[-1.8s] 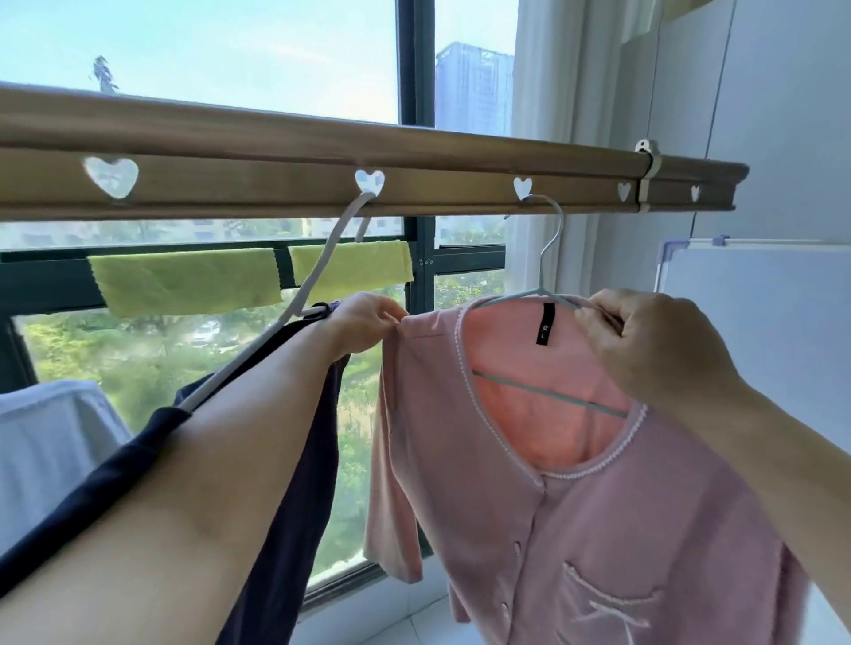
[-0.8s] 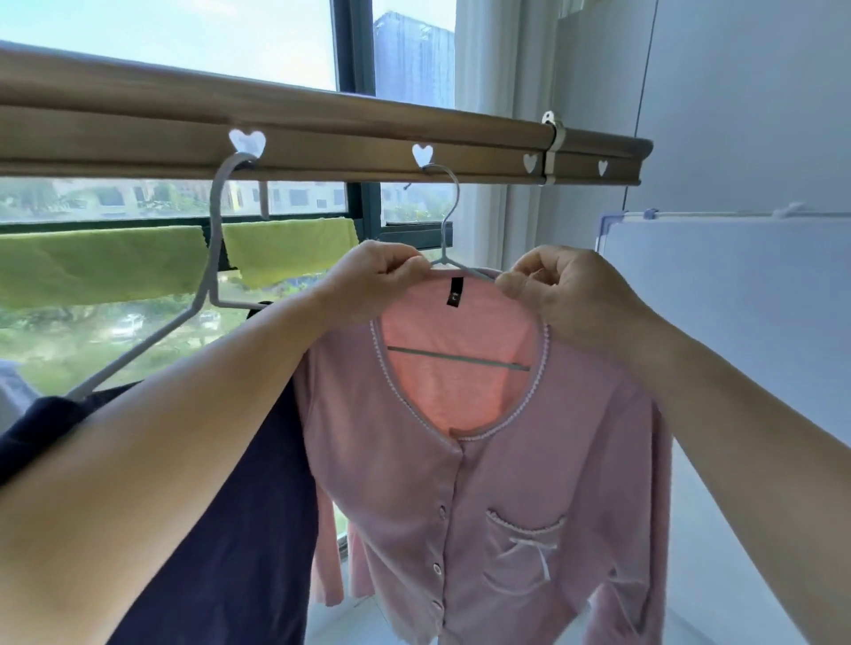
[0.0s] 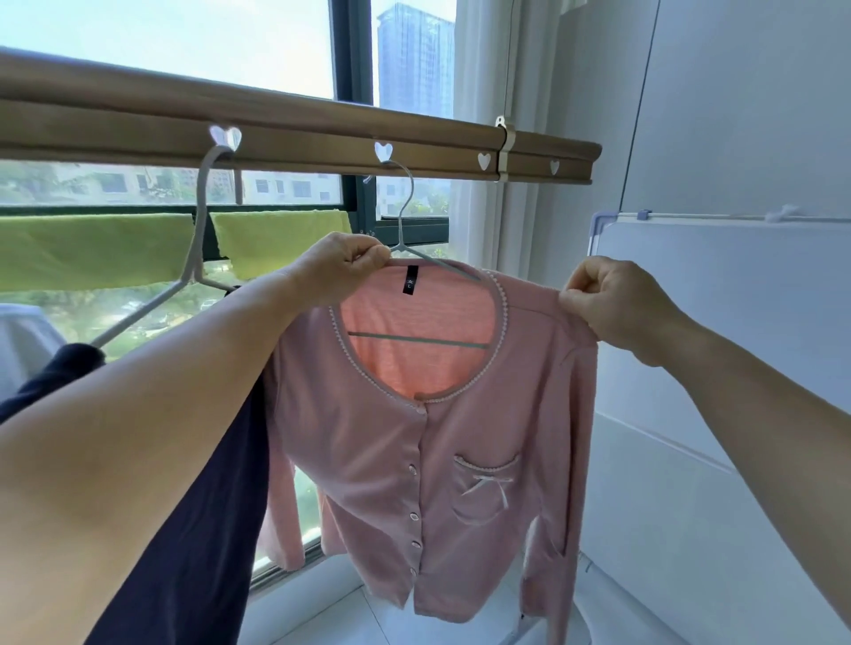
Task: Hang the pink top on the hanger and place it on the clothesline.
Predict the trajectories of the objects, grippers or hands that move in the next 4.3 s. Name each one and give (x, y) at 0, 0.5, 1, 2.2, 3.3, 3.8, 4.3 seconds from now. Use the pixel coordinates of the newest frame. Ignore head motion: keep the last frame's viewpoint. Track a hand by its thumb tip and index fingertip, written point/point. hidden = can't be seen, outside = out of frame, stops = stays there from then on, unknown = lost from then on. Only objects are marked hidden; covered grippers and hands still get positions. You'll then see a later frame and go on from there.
pink buttoned top on hanger: (432, 439) (457, 440) (503, 449) (489, 446) (482, 458) (506, 469) (463, 466)
left hand: (386, 250)/(374, 278) (403, 251)/(389, 278) (375, 252)/(383, 262) (331, 283)/(349, 272) (351, 252)/(356, 261) (394, 298)/(395, 294) (367, 287)/(378, 297)
right hand: (558, 293)/(564, 301) (568, 268)/(571, 281) (528, 266)/(517, 259) (534, 269)/(540, 272) (506, 279)/(509, 302) (513, 271)/(514, 290) (572, 330)/(572, 340)

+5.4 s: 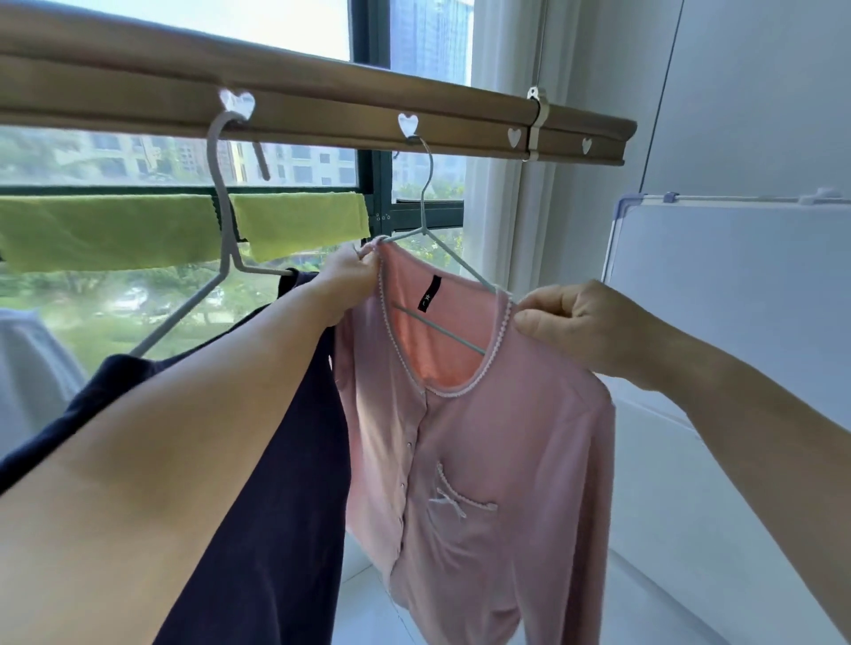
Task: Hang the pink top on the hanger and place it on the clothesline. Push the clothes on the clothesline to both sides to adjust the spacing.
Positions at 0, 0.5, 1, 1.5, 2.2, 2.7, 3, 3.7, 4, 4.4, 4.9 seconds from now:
pink buttoned top on hanger: (465, 452) (420, 487) (410, 495) (430, 494) (381, 565) (322, 640) outside (420, 596) (420, 596) hidden hidden
navy T-shirt on hanger: (279, 519) (279, 519) (279, 519) (279, 519) (279, 519) (279, 519) (168, 540) outside hidden hidden hidden
left hand: (383, 248)/(379, 263) (412, 238)/(408, 252) (388, 247)/(387, 271) (394, 257)/(407, 294) (308, 274)/(303, 236) (53, 398)/(94, 333) outside/(8, 401) outside outside unknown
right hand: (508, 314)/(500, 332) (411, 354)/(420, 346) (386, 345)/(394, 322) (399, 330)/(411, 294) (327, 333)/(345, 253) (236, 368)/(265, 283) (199, 397)/(236, 314) (189, 432)/(187, 352) (90, 432)/(101, 312) unknown

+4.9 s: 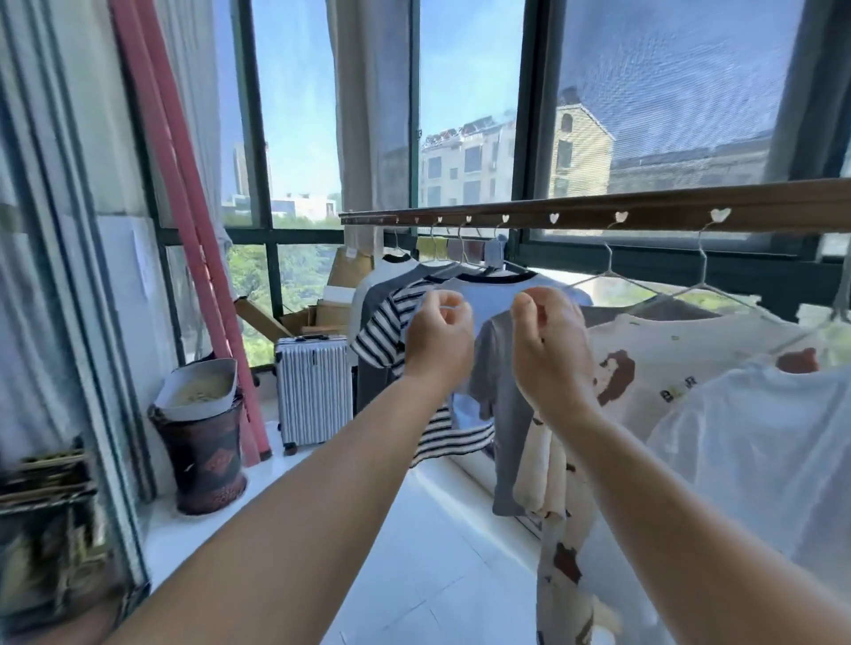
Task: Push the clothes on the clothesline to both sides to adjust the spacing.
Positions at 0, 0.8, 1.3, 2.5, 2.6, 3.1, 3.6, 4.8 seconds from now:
white black-collared T-shirt on hanger: (372, 286) (372, 286) (372, 286) (361, 283) (361, 282) (361, 272) (342, 252) (342, 252)
dark gray top on hanger: (372, 379) (372, 379) (372, 379) (431, 318) (437, 319) (426, 311) (419, 300) (409, 307)
left hand: (464, 300)/(462, 297) (387, 260)/(389, 264) (374, 259)/(374, 251) (382, 261)/(392, 252) (383, 263)/(391, 253) (387, 258)/(394, 248) (400, 227)/(399, 206) (406, 227)/(409, 206)
right hand: (523, 294)/(515, 297) (395, 256)/(397, 251) (378, 257)/(393, 246) (424, 270)/(441, 261) (426, 270)/(439, 259) (421, 266)/(431, 253) (414, 259)/(424, 244) (412, 264)/(418, 253)

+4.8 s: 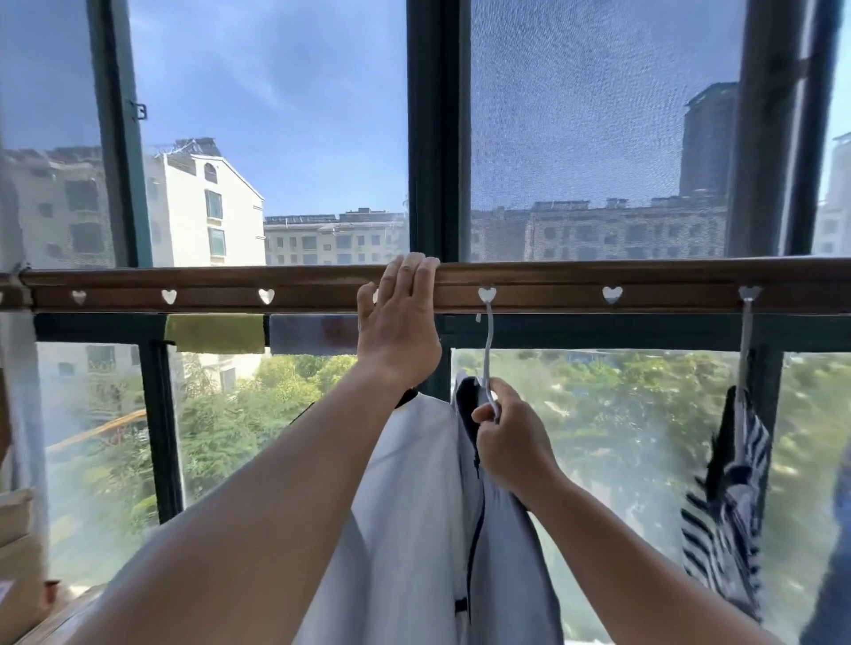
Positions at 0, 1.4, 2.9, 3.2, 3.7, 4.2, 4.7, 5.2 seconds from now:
dark gray top on hanger: (508, 559) (493, 583) stops
striped shirt on hanger: (725, 519) outside (578, 554) (554, 567) (576, 588) stops
light blue T-shirt on hanger: (835, 572) (835, 572) (835, 572) (835, 572) (835, 572) (804, 607) outside outside
left hand: (420, 317)/(434, 254) (615, 321)/(626, 252) (548, 321)/(599, 244) (531, 325)/(586, 247) (571, 312)/(592, 236) (749, 290)/(766, 213) (773, 314)/(808, 238) (780, 315)/(821, 240)
right hand: (494, 425)/(475, 387) (770, 447)/(784, 459) (614, 428)/(588, 405) (593, 443)/(567, 421) (654, 388)/(666, 337) (808, 436)/outside outside outside

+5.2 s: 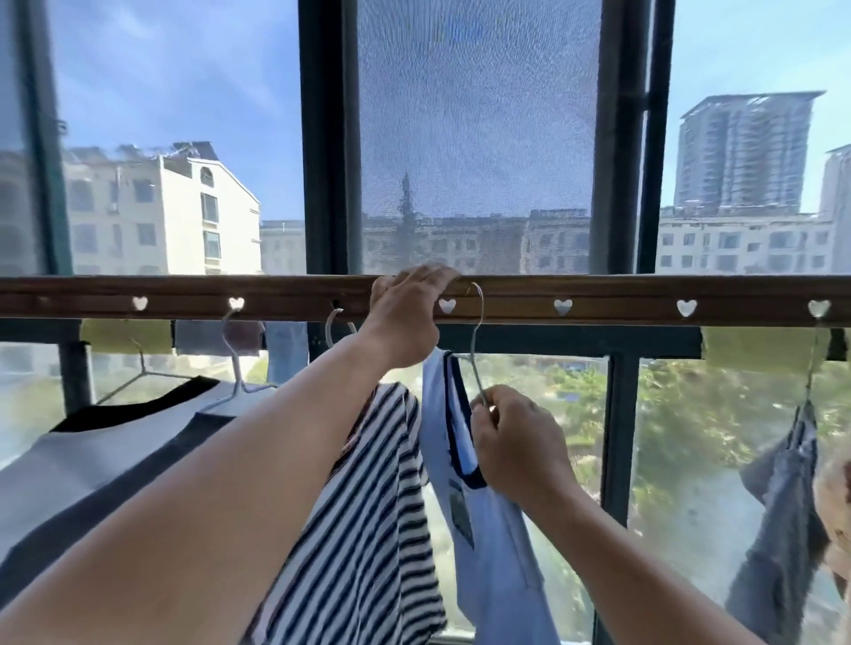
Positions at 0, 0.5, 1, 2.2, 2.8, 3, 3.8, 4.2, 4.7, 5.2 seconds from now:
light blue T-shirt on hanger: (485, 539) (418, 539) (453, 489) stops
gray T-shirt on hanger: (782, 532) (782, 532) (782, 532) (672, 549) (700, 546) (706, 547) (544, 530) (521, 545) (542, 470) (542, 470)
left hand: (411, 317)/(455, 258) (396, 310)/(439, 254) (390, 314)/(419, 264) (664, 335)/(673, 270) (655, 325)/(664, 269) (642, 328)/(652, 268) (566, 351)/(559, 347) (536, 367)/(542, 383) (587, 349)/(576, 328) (799, 350)/(789, 301)
right hand: (480, 392)/(473, 405) (441, 401)/(433, 417) (416, 395)/(431, 387) (704, 409)/(742, 379) (741, 388)/(757, 341) (722, 394)/(728, 345) (550, 389)/(553, 361) (529, 405)/(521, 383) (582, 389)/(583, 364) (814, 400)/(841, 347)

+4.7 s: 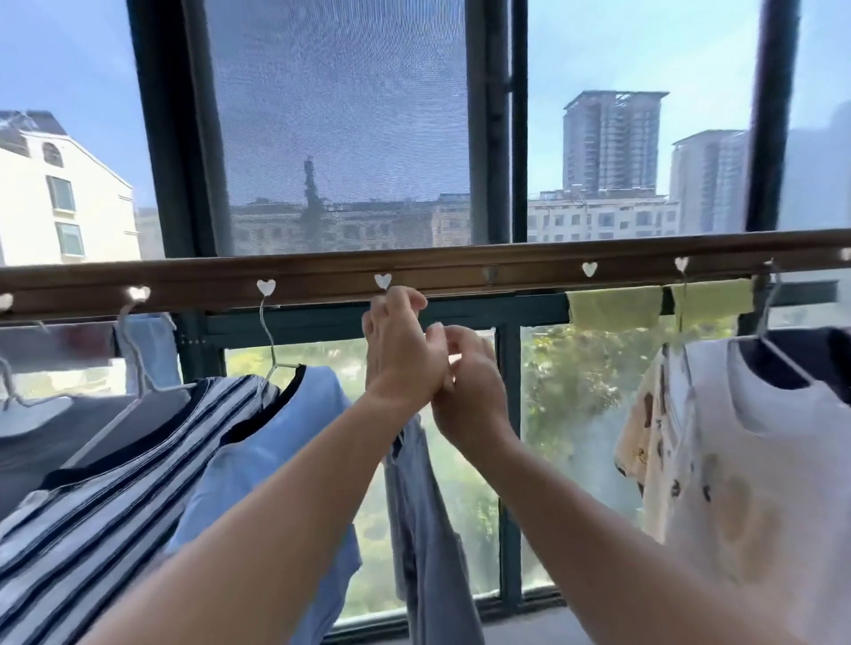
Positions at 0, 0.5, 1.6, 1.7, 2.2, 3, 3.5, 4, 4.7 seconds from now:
cream cartoon-print top on hanger: (654, 452) (654, 452) (691, 454) (687, 456) (605, 463) (490, 495) (532, 428) stops
white T-shirt on hanger: (765, 505) (765, 505) (765, 505) (765, 505) (765, 505) (765, 505) (765, 505) (765, 505) (804, 460)
left hand: (434, 320)/(423, 301) (606, 305)/(598, 262) (625, 277)/(638, 224) (623, 278)/(639, 221) (528, 272)/(546, 212) (452, 295)/(478, 230) (523, 287)/(538, 226) (688, 285)/(697, 246) (757, 275)/(769, 224)
right hand: (432, 361)/(434, 336) (621, 348)/(639, 299) (704, 348)/(682, 354) (696, 349)/(674, 347) (603, 362)/(580, 357) (492, 381)/(475, 370) (536, 352)/(539, 321) (694, 327)/(706, 285) (810, 356)/(793, 361)

